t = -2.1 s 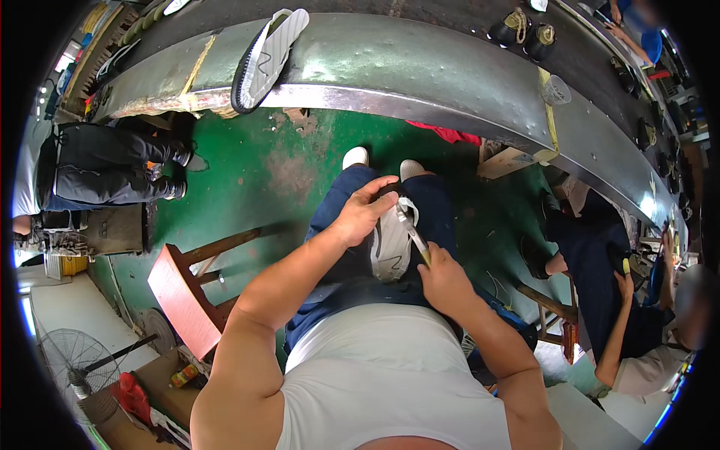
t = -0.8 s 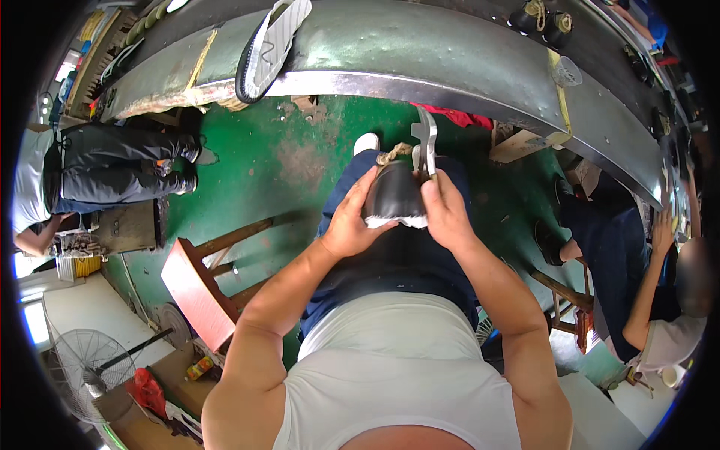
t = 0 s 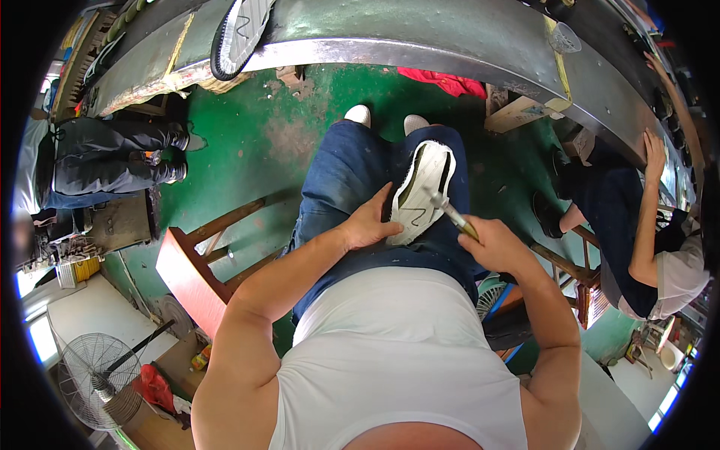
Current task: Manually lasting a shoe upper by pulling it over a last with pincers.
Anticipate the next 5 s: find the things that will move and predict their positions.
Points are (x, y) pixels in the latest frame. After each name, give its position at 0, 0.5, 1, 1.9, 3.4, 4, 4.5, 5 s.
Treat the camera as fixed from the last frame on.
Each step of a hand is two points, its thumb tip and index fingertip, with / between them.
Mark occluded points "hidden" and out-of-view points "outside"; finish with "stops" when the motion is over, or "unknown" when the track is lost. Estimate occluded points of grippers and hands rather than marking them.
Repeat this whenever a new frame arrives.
metal lasting pincers: (452, 214) (428, 223) (430, 195) (440, 178) (440, 203) (417, 201) (423, 205) (438, 152)
black shoe on a last with white insole: (420, 193) (416, 192) (413, 182) (419, 178) (406, 196) (398, 193) (404, 194) (408, 195)
left hand: (400, 228)/(391, 182) (383, 187)/(393, 185) (380, 183)/(384, 175) (409, 204)/(420, 174) (393, 167)/(409, 168) (390, 171)/(383, 163) (399, 170)/(395, 163) (410, 176)/(400, 169)
right hand: (461, 237)/(464, 223) (444, 238)/(447, 229) (451, 218)/(448, 192) (443, 186)/(453, 187) (453, 229)/(448, 207) (418, 221)/(425, 218) (424, 227)/(423, 230) (447, 183)/(451, 195)

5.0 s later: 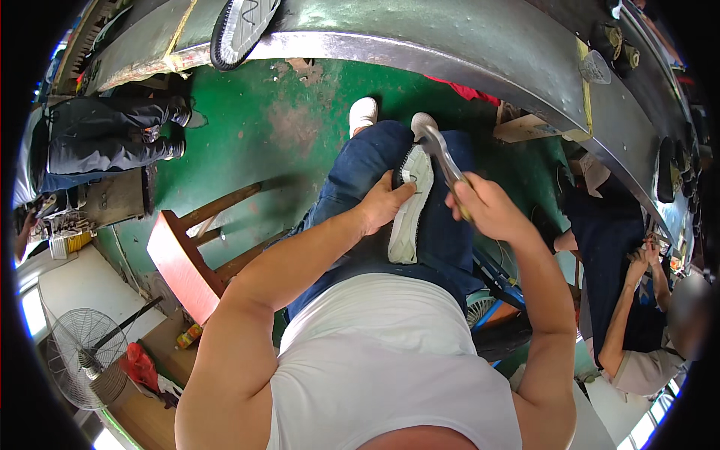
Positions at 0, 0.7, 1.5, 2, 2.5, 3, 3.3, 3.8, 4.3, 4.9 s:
metal lasting pincers: (447, 166) (445, 231) (428, 259) (469, 219) (462, 197) (457, 190) (459, 184) (456, 184) (459, 186) (424, 202)
black shoe on a last with white insole: (409, 204) (411, 206) (406, 203) (405, 207) (392, 196) hidden outside outside stops
black shoe on a last with white insole: (244, 25) (244, 25) (244, 25) (244, 25) (244, 25) (244, 25) (244, 25) (245, 23) (361, 170) (387, 206)
left hand: (414, 186)/(403, 175) (420, 192)/(402, 177) (410, 211)/(388, 177) (405, 247)/(380, 184) (383, 229)/(389, 176) outside outside outside (358, 128)/(356, 88) (390, 173)/(394, 143)
right hand: (451, 201)/(454, 212) (461, 253)/(458, 238) (455, 274)/(453, 264) (469, 234)/(460, 246) (467, 202)/(449, 207) (465, 194)/(447, 199) (465, 191)/(447, 197) (462, 189)/(444, 195) (451, 205)/(444, 200) (423, 231)/(418, 228)

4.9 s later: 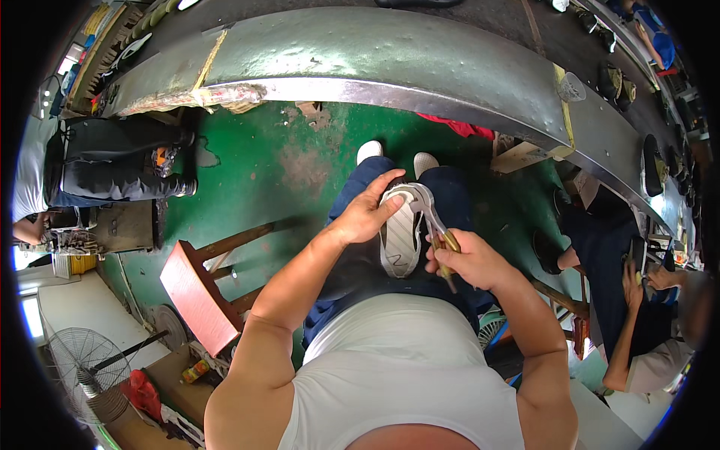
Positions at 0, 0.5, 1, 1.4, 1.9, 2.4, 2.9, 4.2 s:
metal lasting pincers: (434, 224) (430, 218) (430, 219) (433, 206) (463, 168) (469, 174) (448, 206) (433, 251)
black shoe on a last with white insole: (401, 233) (399, 231) (399, 230) (404, 231) (438, 233) (438, 237) (417, 226) (423, 228)
left hand: (403, 201)/(405, 175) (400, 193)/(402, 173) (401, 190)/(401, 171) (401, 196)/(399, 171) (424, 238)/(423, 212) (421, 163)/(411, 160) (402, 212)/(403, 221) (420, 255)/(412, 223)
right hand: (436, 249)/(431, 248) (432, 238)/(435, 230) (439, 238)/(439, 245) (436, 223)/(436, 218) (456, 188)/(458, 195) (463, 203)/(459, 200) (427, 229)/(435, 221) (445, 268)/(447, 259)

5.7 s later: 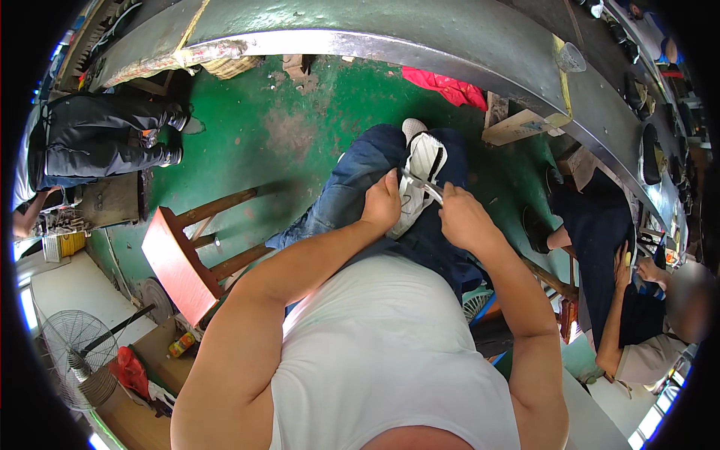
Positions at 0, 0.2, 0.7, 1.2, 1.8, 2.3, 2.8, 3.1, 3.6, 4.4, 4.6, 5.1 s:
metal lasting pincers: (428, 189) (424, 183) (429, 192) (424, 152) (451, 199) (414, 180) (378, 182) (394, 183) (478, 178) (421, 188) (417, 197) (432, 199)
black shoe on a last with white insole: (416, 184) (416, 184) (409, 184) (407, 185) (405, 180) (381, 174) (380, 169) (382, 170) (409, 171) (405, 194) (404, 190) (414, 189)
left hand: (392, 171)/(394, 173) (397, 177)/(394, 165) (404, 186)/(407, 157) (405, 187)/(411, 161) (404, 183)/(392, 158) (368, 176)/(372, 149) (355, 180)/(359, 157) (349, 191)/(358, 157) (423, 116)/(415, 116) (385, 170)/(398, 168) (392, 162)/(405, 163) (416, 167)/(408, 158)
right hand: (444, 210)/(450, 198) (441, 208)/(447, 201) (426, 208)/(426, 217) (425, 163)/(437, 174) (442, 214)/(443, 219) (421, 196)/(421, 195) (384, 191)/(394, 193) (400, 200)/(404, 208) (462, 205)/(458, 196) (433, 213)/(449, 215) (418, 216)/(427, 218) (426, 215)/(424, 224)

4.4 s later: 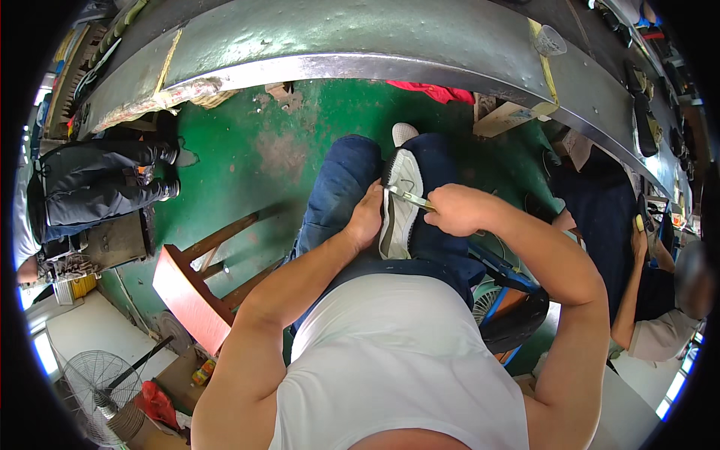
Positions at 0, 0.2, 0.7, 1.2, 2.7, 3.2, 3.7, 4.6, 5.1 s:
metal lasting pincers: (414, 199) (412, 208) (427, 207) (418, 171) (421, 233) (418, 258) (423, 214) (441, 207) (434, 198)
black shoe on a last with white insole: (401, 205) (398, 201) (408, 200) (406, 205) (402, 202) (401, 206) (406, 202) (395, 188) (393, 188)
left hand: (377, 184)/(390, 179) (382, 176)/(396, 174) (407, 178)/(399, 168) (412, 182)/(400, 174) (405, 208)/(386, 174) (404, 229)/(371, 186) (405, 242)/(374, 180) (409, 192)/(404, 160) (407, 168)/(403, 156)
right hand: (429, 223)/(446, 221) (414, 227)/(424, 226) (423, 224)/(422, 234) (428, 176)/(434, 190) (437, 250)/(443, 243) (445, 265)/(446, 261) (429, 227)/(438, 235) (441, 233)/(440, 232) (434, 219)/(440, 216)

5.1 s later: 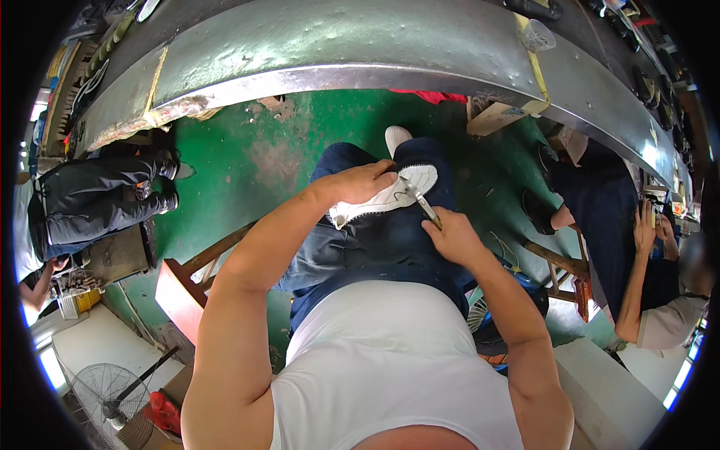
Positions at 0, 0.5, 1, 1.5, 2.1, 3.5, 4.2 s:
metal lasting pincers: (424, 202) (423, 205) (434, 205) (436, 204) (442, 200) (466, 202) (492, 58)
black shoe on a last with white insole: (382, 195) (384, 194) (389, 201) (388, 199) (396, 196) (370, 193) outside
left hand: (395, 174)/(391, 162) (395, 174)/(390, 164) (399, 185)/(392, 168) (401, 178)/(391, 166) (409, 187)/(398, 164) (391, 188)/(382, 161) outside
right hand: (425, 224)/(432, 220) (424, 217)/(411, 223) (441, 218)/(447, 211) (442, 221)/(430, 223) (448, 211)/(452, 202) (454, 222)/(461, 209) (500, 71)/(511, 53)

